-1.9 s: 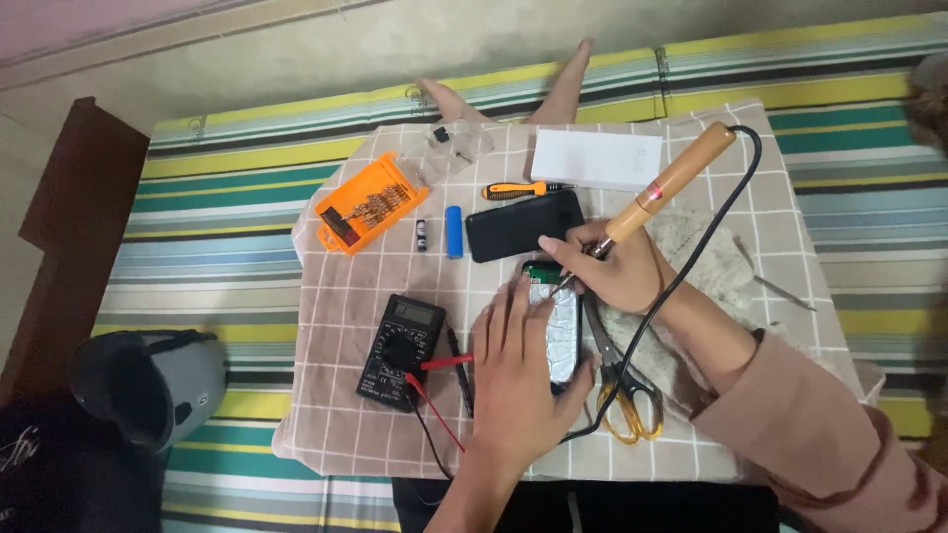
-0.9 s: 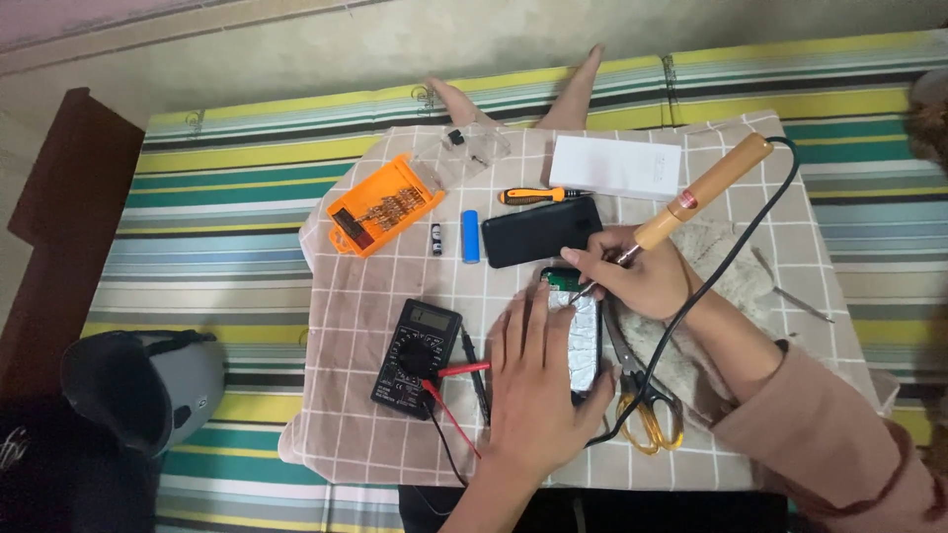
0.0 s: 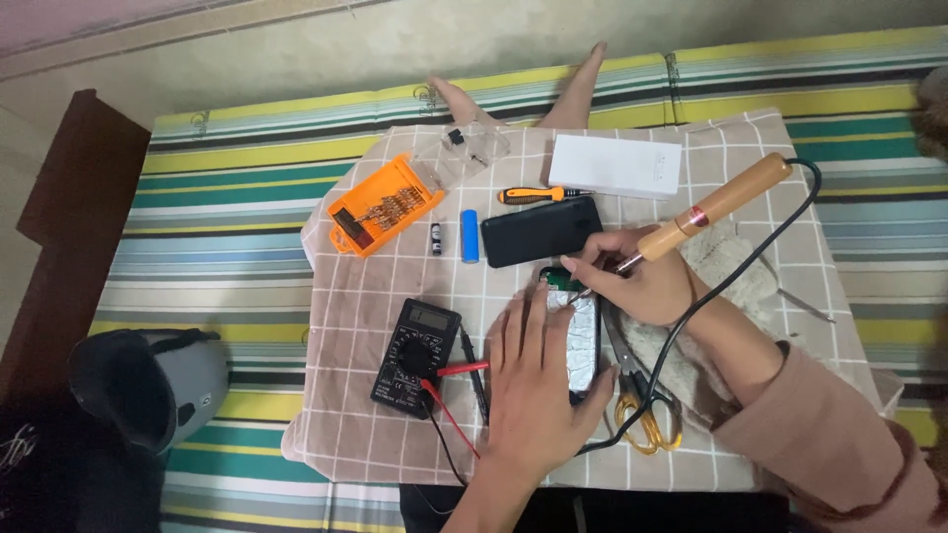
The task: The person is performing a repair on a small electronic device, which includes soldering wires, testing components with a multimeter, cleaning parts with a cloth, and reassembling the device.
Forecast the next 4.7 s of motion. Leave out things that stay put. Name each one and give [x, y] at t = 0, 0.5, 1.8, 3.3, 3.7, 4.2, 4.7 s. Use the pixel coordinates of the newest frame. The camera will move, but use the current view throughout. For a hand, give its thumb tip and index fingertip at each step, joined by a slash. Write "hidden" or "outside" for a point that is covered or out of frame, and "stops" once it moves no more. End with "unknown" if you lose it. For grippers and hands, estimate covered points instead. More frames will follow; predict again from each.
wooden-handled soldering iron: [689, 222] [688, 220] [695, 214] [693, 202] [694, 202] [699, 201] [684, 199]
left hand: [609, 365]/[571, 311] [610, 367]/[546, 291] [610, 366]/[566, 304] [610, 367]/[571, 307] [613, 366]/[571, 306] [611, 367]/[570, 305] [609, 367]/[565, 298]
right hand: [565, 261]/[580, 281] [565, 259]/[578, 278] [575, 246]/[588, 281] [585, 231]/[594, 271] [585, 232]/[594, 272] [587, 230]/[594, 268] [581, 241]/[593, 285]

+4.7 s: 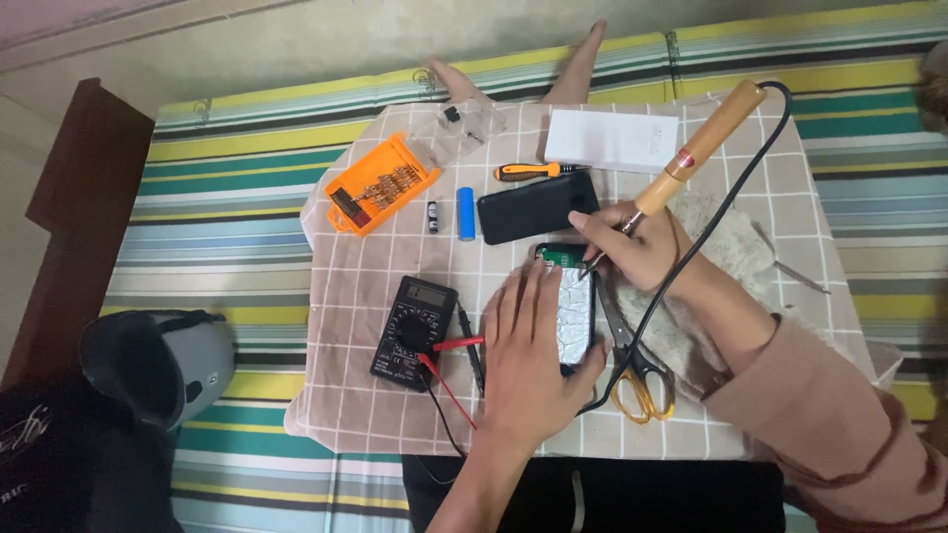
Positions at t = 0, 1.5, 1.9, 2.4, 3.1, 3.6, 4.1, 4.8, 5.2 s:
wooden-handled soldering iron: [677, 170] [668, 173] [662, 173] [668, 171] [661, 175] [663, 173] [653, 184] [640, 174] [637, 166]
left hand: [601, 337]/[557, 270] [599, 337]/[575, 286] [600, 340]/[573, 291] [597, 339]/[574, 299] [597, 338]/[575, 297] [596, 340]/[573, 298] [598, 338]/[573, 294] [585, 379]/[555, 266] [589, 365]/[551, 256]
right hand: [575, 215]/[587, 260] [571, 220]/[586, 262] [568, 223]/[582, 263] [568, 218]/[587, 261] [563, 229]/[586, 269] [564, 228]/[585, 268] [554, 268]/[598, 281] [554, 257]/[584, 263] [555, 246]/[583, 263]

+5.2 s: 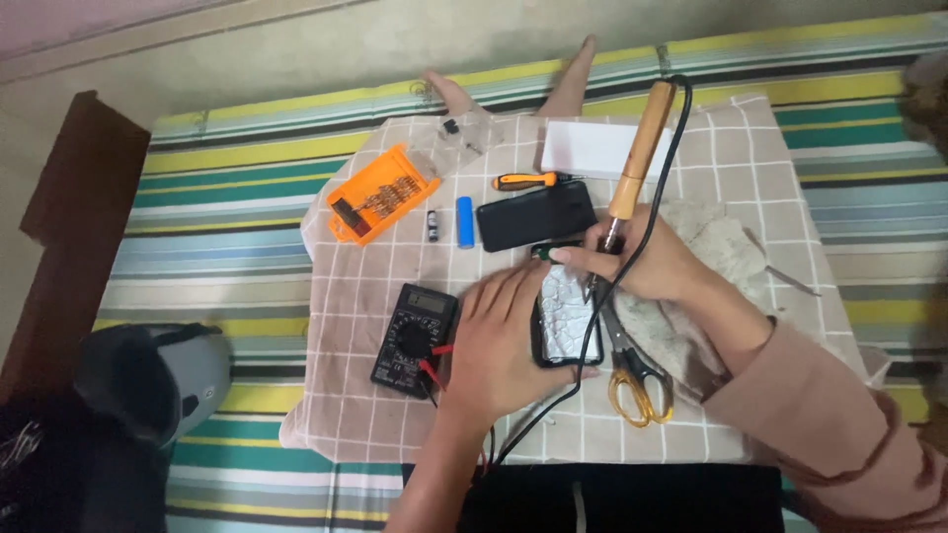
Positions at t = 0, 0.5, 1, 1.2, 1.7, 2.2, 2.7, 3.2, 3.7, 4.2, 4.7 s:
wooden-handled soldering iron: [631, 178] [656, 187] [652, 189] [648, 191] [652, 199] [642, 193] [648, 223] [667, 240] [719, 234] [692, 230] [693, 231]
left hand: [588, 373]/[549, 265] [596, 366]/[510, 244] [586, 366]/[505, 244] [590, 365]/[505, 246] [590, 366]/[511, 247] [588, 368]/[520, 253] [589, 368]/[508, 247] [586, 370]/[510, 247] [586, 366]/[557, 288] [580, 367]/[556, 289] [586, 368]/[528, 258]
right hand: [552, 256]/[580, 272] [563, 241]/[584, 270] [571, 223]/[603, 261] [567, 229]/[602, 263] [561, 246]/[604, 266] [555, 245]/[589, 273] [561, 264]/[578, 283] [564, 272]/[580, 291] [597, 264]/[627, 293] [585, 268]/[620, 300] [587, 264]/[620, 296]

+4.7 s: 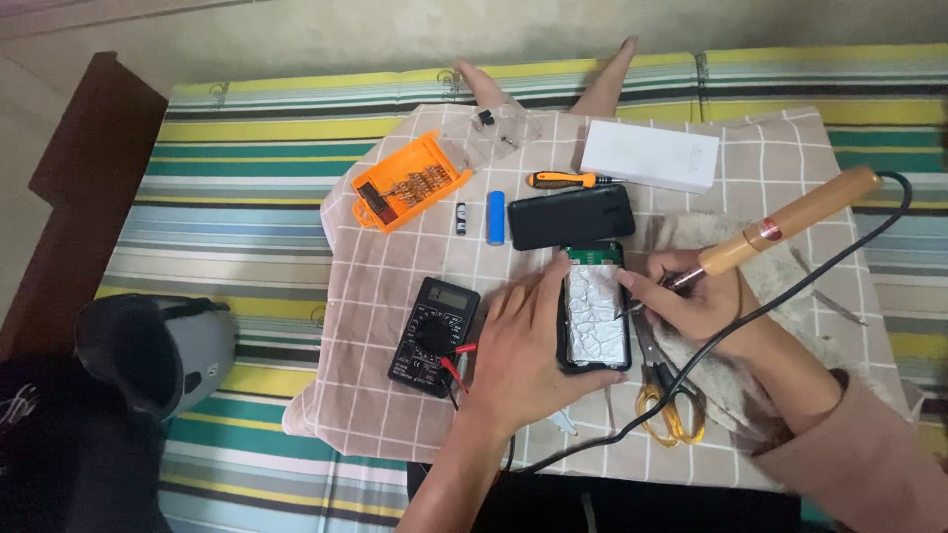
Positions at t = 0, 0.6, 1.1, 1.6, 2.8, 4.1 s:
wooden-handled soldering iron: [745, 244] [770, 268] [750, 269] [751, 267] [750, 271] [748, 281]
left hand: [617, 379]/[564, 258] [613, 378]/[567, 255] [612, 378]/[569, 256] [616, 375]/[571, 256] [613, 351]/[587, 285] [611, 345]/[587, 285]
right hand: [625, 270]/[657, 306] [631, 307]/[660, 305] [623, 308]/[649, 314] [622, 306]/[648, 311] [622, 305]/[651, 312] [615, 303]/[630, 308]

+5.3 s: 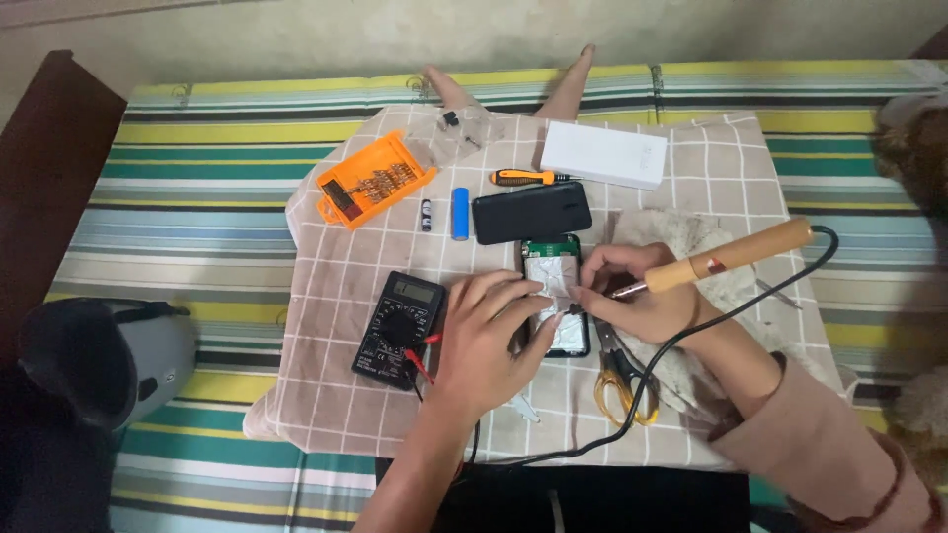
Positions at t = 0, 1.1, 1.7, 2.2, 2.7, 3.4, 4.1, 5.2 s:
wooden-handled soldering iron: [689, 269] [486, 346] [473, 362] [471, 365] [473, 374] [475, 377] [474, 381] [490, 388]
left hand: [557, 318]/[553, 304] [526, 341]/[531, 338] [513, 345]/[512, 339] [516, 346]/[507, 340] [525, 349]/[507, 349] [529, 353]/[511, 348] [533, 352]/[512, 348] [520, 356]/[516, 351]
right hand: [577, 295]/[582, 291] [603, 334]/[604, 305] [617, 300]/[623, 301] [616, 304]/[622, 305] [615, 306]/[620, 308] [612, 307]/[620, 311] [615, 307]/[620, 310] [613, 124]/[615, 137]

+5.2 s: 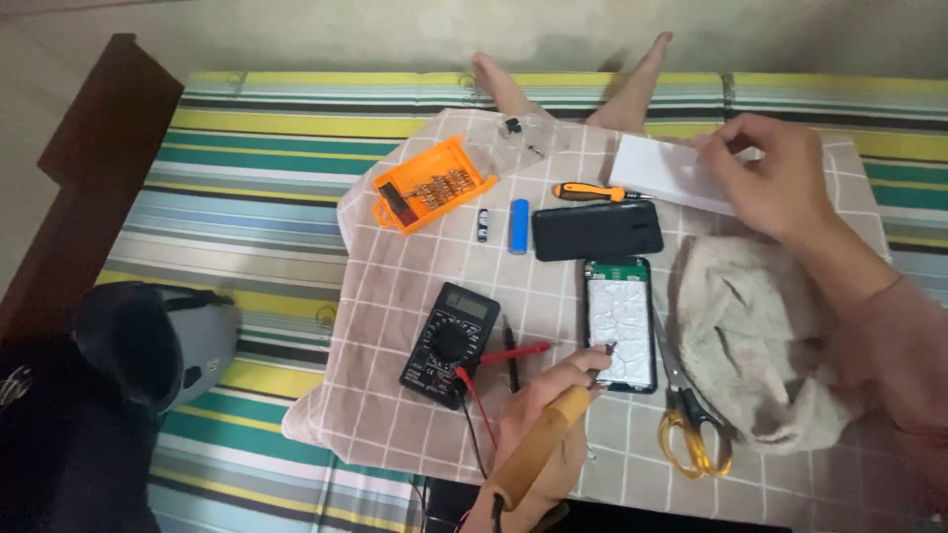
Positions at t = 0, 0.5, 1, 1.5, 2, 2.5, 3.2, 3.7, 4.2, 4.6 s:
wooden-handled soldering iron: [555, 422] [554, 409] [558, 411] [621, 406] [816, 288] [784, 276] [779, 268] [778, 254] [778, 263] [609, 267]
opened power bank with silver battery: [619, 323] [619, 323] [619, 323] [619, 323] [619, 323] [626, 322] [628, 323] [629, 323] [635, 326] [636, 355]
left hand: [590, 390]/[587, 385] [587, 377]/[592, 360] [592, 376]/[594, 365] [638, 375]/[637, 371] [654, 369]/[618, 308] [645, 379]/[610, 332] [644, 383]/[614, 337] [649, 390]/[615, 337] [659, 396]/[621, 338] [683, 438]/[662, 412]

